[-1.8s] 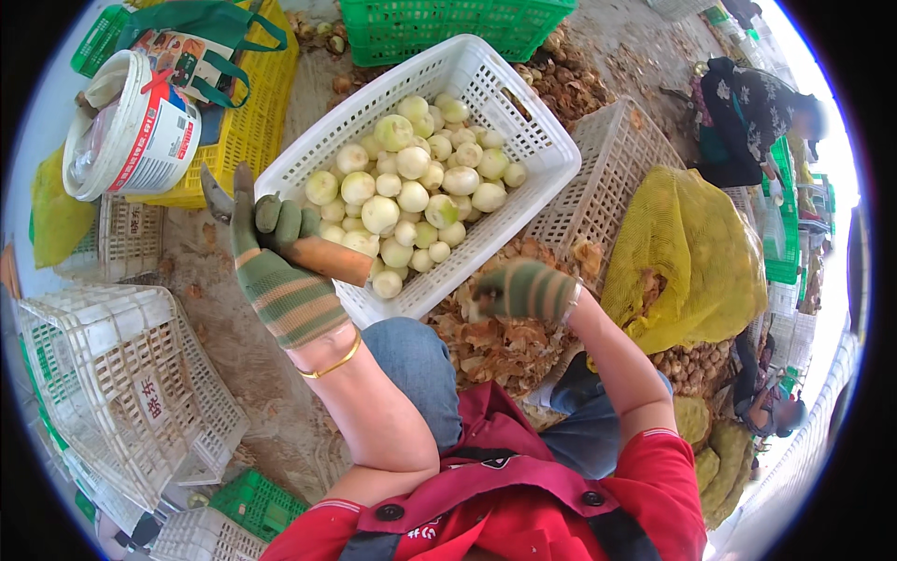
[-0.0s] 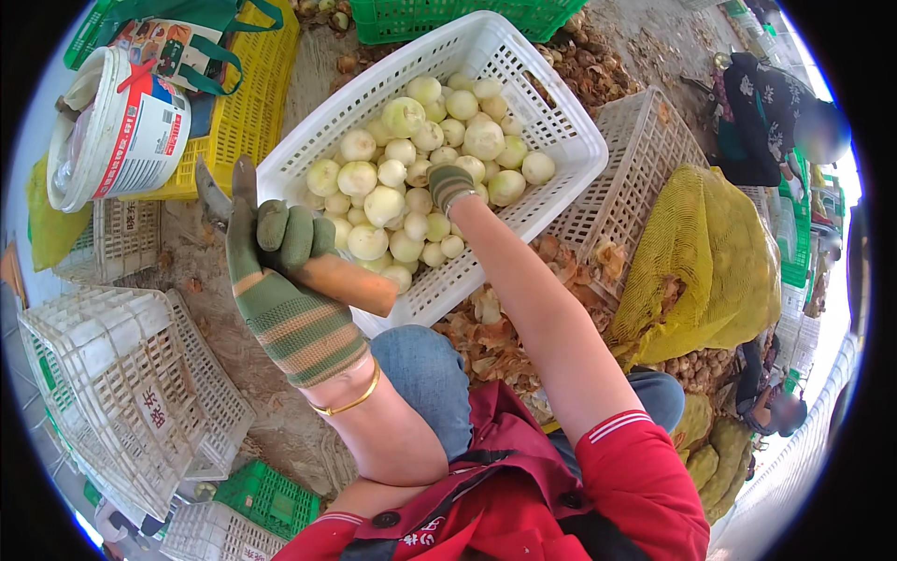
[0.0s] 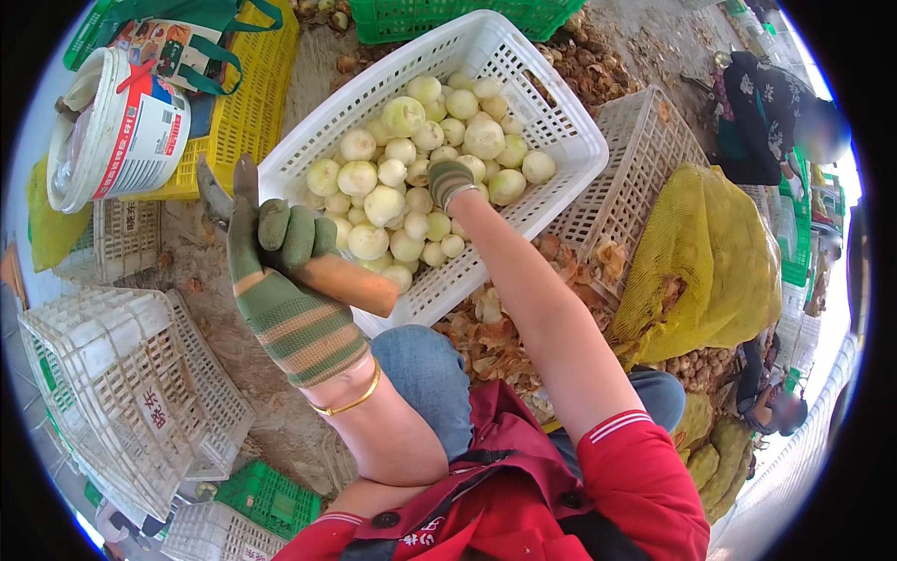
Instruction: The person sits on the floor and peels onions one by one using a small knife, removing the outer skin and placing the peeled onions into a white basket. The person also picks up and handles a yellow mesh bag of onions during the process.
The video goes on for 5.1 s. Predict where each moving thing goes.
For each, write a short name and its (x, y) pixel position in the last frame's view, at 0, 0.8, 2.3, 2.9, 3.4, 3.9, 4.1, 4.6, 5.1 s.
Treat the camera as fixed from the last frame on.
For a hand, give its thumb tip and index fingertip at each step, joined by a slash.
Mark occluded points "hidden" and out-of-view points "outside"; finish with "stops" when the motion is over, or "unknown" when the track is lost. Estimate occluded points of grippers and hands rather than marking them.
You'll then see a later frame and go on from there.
small curved knife with wooden handle: (285, 259) (284, 259) (279, 262) (306, 211) (489, 218) (579, 250) (594, 266) (584, 264) (588, 272)
yellow mesh bag of onions: (701, 264) (701, 264) (701, 264) (701, 264) (707, 272) (725, 288) (720, 278) (751, 328) (720, 284)
peeled greenish-white onion: (404, 116) (404, 116) (390, 178) (390, 218) hidden hidden hidden hidden hidden
left hand: (234, 198)/(245, 161) (242, 197)/(251, 160) (246, 195)/(239, 160) (282, 156)/(286, 123) (508, 142)/(509, 156) (624, 203)/(607, 214) (634, 229)/(624, 233) (625, 227)/(625, 213) (622, 240)/(623, 230)
right hand: (434, 173)/(435, 170) (440, 208)/(445, 205) (390, 178)/(397, 153) (414, 258)/(424, 229) (641, 301)/(644, 293) (719, 284)/(743, 289) (714, 297)/(724, 300) (764, 342)/(768, 324) (752, 272)/(745, 254)

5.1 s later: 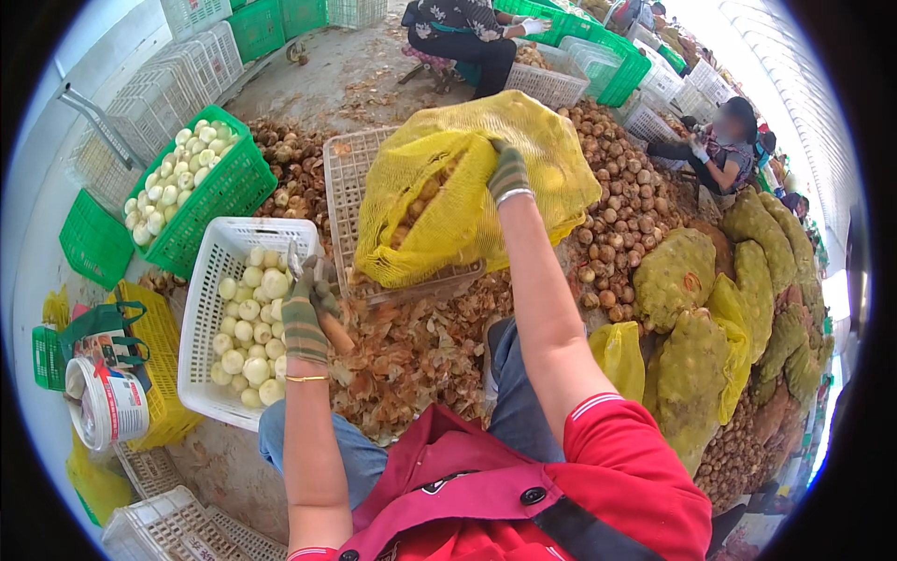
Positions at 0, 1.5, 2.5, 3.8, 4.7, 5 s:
small curved knife with wooden handle: (317, 302) (391, 292) (448, 385) (425, 360) (422, 366) (420, 368)
large onion with brown skin: hidden (430, 272) (464, 340) (455, 342) (465, 337) (460, 345)
left hand: (308, 268)/(316, 260) (421, 293)/(405, 272) (452, 393)/(432, 359) (431, 366)/(419, 340) (432, 381)/(421, 351) (423, 374)/(412, 342)
right hand: (493, 136)/(478, 135) (457, 254)/(419, 252) (481, 361)/(443, 320) (476, 320)/(440, 326) (468, 340)/(451, 322) (480, 315)/(443, 335)

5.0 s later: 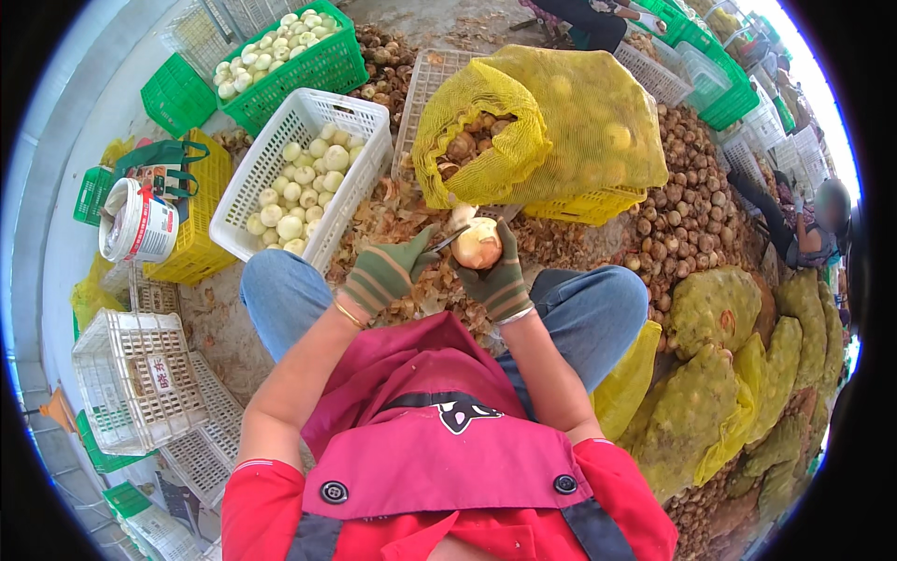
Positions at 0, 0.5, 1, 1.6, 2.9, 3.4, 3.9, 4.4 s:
small curved knife with wooden handle: (432, 251) (424, 248) (388, 252) (437, 263) (399, 250) (398, 249) (404, 249) (414, 253)
large onion with brown skin: (476, 244) (456, 245) (461, 247) (456, 266) (449, 267) (459, 254) (460, 251) (457, 258)
left hand: (432, 258)/(433, 225) (428, 245)/(429, 240) (403, 248)/(395, 218) (429, 263)/(437, 236) (409, 244)/(414, 227) (401, 251)/(402, 236) (407, 248)/(408, 235) (409, 236)/(424, 250)
right hand: (505, 222)/(464, 229) (472, 245)/(450, 236) (469, 253)/(448, 239) (457, 270)/(441, 264) (447, 289)/(446, 245) (454, 276)/(453, 234) (456, 270)/(456, 233) (459, 282)/(453, 236)

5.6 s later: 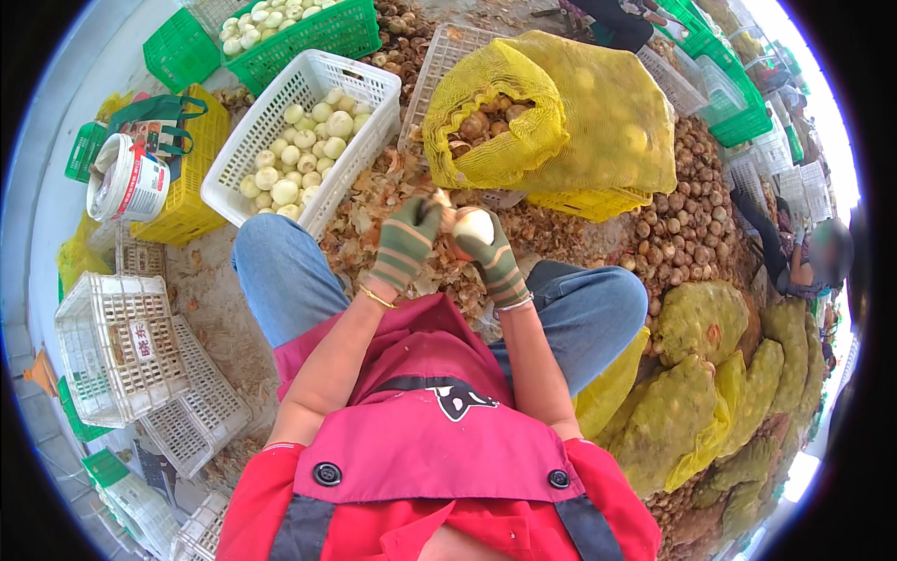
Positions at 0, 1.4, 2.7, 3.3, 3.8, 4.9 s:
small curved knife with wooden handle: (423, 217) (389, 230) (412, 231) (411, 224) (430, 228) (413, 218)
left hand: (435, 209)/(429, 210) (405, 222)/(402, 208) (435, 232)/(431, 216) (421, 228)/(410, 193) (432, 230)/(438, 213) (439, 219)/(434, 225)
right hand: (462, 236)/(467, 207) (494, 228)/(470, 212) (461, 269)/(463, 214) (468, 245)/(486, 203) (478, 250)/(478, 203) (460, 260)/(472, 206)

